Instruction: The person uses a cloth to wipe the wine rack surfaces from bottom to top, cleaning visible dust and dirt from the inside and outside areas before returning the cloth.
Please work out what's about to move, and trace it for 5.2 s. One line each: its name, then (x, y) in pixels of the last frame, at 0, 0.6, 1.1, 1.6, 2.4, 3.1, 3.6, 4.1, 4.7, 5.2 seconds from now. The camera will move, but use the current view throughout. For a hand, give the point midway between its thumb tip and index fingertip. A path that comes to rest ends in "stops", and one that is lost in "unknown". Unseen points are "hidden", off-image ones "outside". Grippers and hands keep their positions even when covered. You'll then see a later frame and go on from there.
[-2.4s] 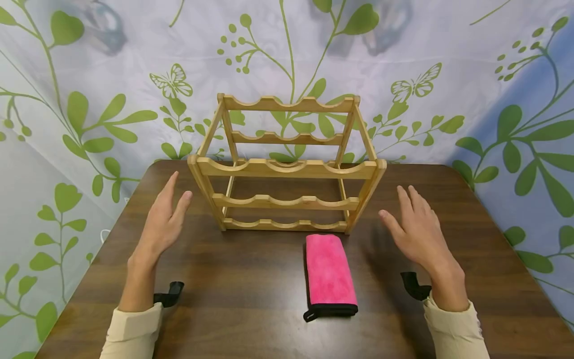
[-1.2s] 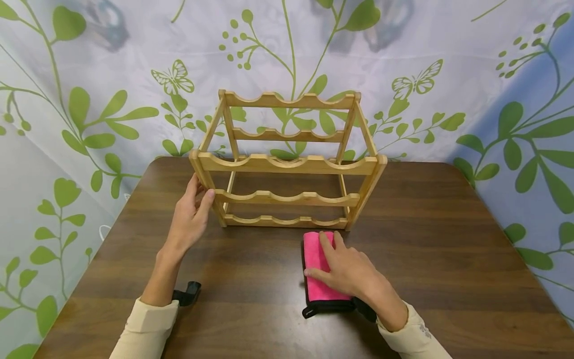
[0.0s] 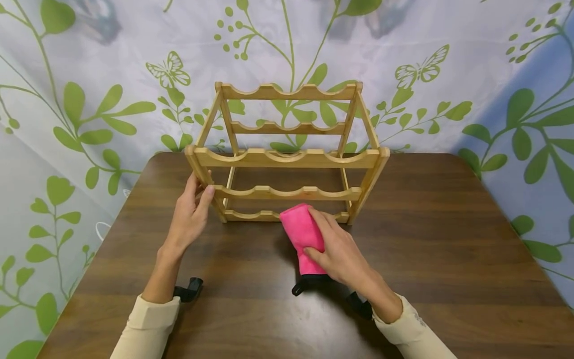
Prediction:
pink cloth with black trim: (308, 242) (313, 223) (369, 174) (355, 171) (333, 176) (331, 186) (326, 185) (286, 171) (291, 174) (309, 174)
left hand: (211, 177) (200, 159) (197, 147) (202, 149) (202, 153) (202, 161) (202, 161) (203, 148) (204, 155) (206, 164)
right hand: (309, 230) (320, 218) (380, 176) (357, 169) (330, 180) (331, 183) (323, 185) (290, 182) (298, 181) (316, 179)

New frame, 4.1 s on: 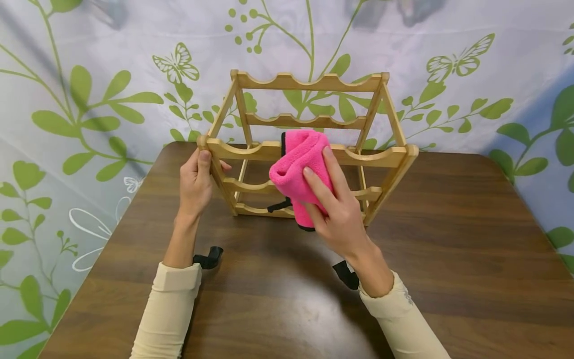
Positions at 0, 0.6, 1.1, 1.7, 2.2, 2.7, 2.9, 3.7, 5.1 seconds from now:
pink cloth with black trim: (301, 175) (307, 175) (326, 176) (353, 178) (376, 179) (324, 182) (322, 179) (279, 179) (262, 179)
left hand: (215, 142) (215, 149) (217, 159) (212, 147) (215, 156) (214, 154) (216, 161) stops
right hand: (304, 184) (313, 183) (333, 182) (357, 181) (383, 182) (330, 189) (324, 183) (286, 189) (274, 188)

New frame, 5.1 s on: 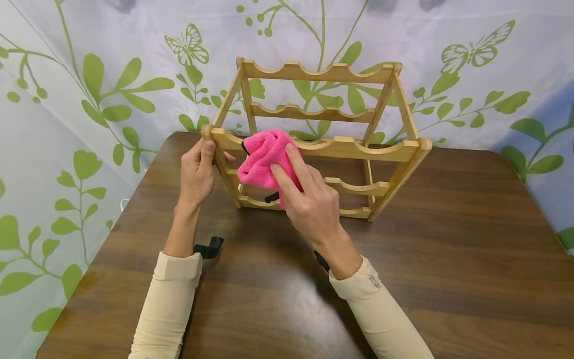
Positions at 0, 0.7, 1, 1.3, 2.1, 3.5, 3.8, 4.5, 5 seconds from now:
pink cloth with black trim: (268, 164) (292, 164) (307, 161) (313, 162) (341, 162) (393, 154) (356, 157) (253, 188) (246, 180)
right hand: (279, 173) (306, 171) (320, 169) (327, 170) (350, 169) (406, 150) (367, 163) (262, 197) (248, 180)

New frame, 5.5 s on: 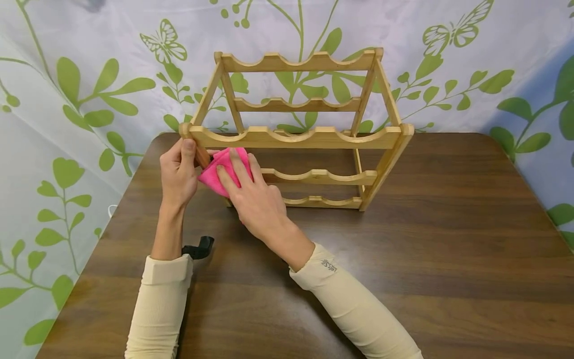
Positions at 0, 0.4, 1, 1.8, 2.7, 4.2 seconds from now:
pink cloth with black trim: (228, 175) (234, 176) (242, 178) (276, 178) (299, 180) (342, 183)
right hand: (231, 180) (237, 178) (248, 179) (286, 181) (309, 181) (354, 182)

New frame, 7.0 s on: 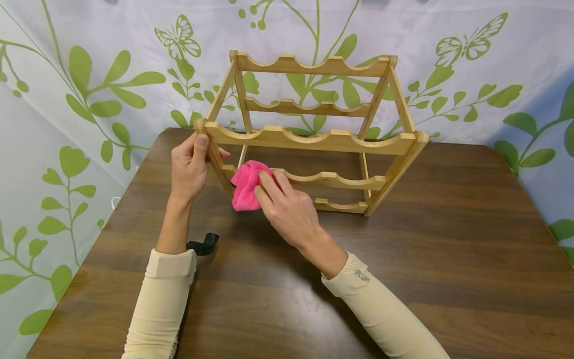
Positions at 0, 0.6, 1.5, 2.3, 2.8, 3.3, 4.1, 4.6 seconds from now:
pink cloth with black trim: (253, 186) (268, 186) (297, 186) (311, 185) (320, 184) (328, 186) (328, 186) (378, 152)
right hand: (266, 187) (286, 190) (316, 195) (332, 192) (337, 193) (340, 193) (342, 194) (390, 161)

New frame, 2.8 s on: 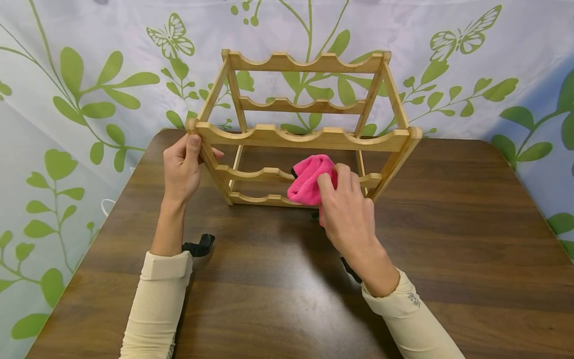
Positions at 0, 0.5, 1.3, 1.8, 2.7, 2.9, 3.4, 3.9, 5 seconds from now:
pink cloth with black trim: (314, 182) (323, 184) (321, 184) (370, 149) (354, 154) (344, 156) (271, 183) (231, 162) (293, 159)
right hand: (332, 191) (335, 191) (336, 192) (382, 157) (360, 156) (351, 162) (290, 192) (242, 169) (306, 160)

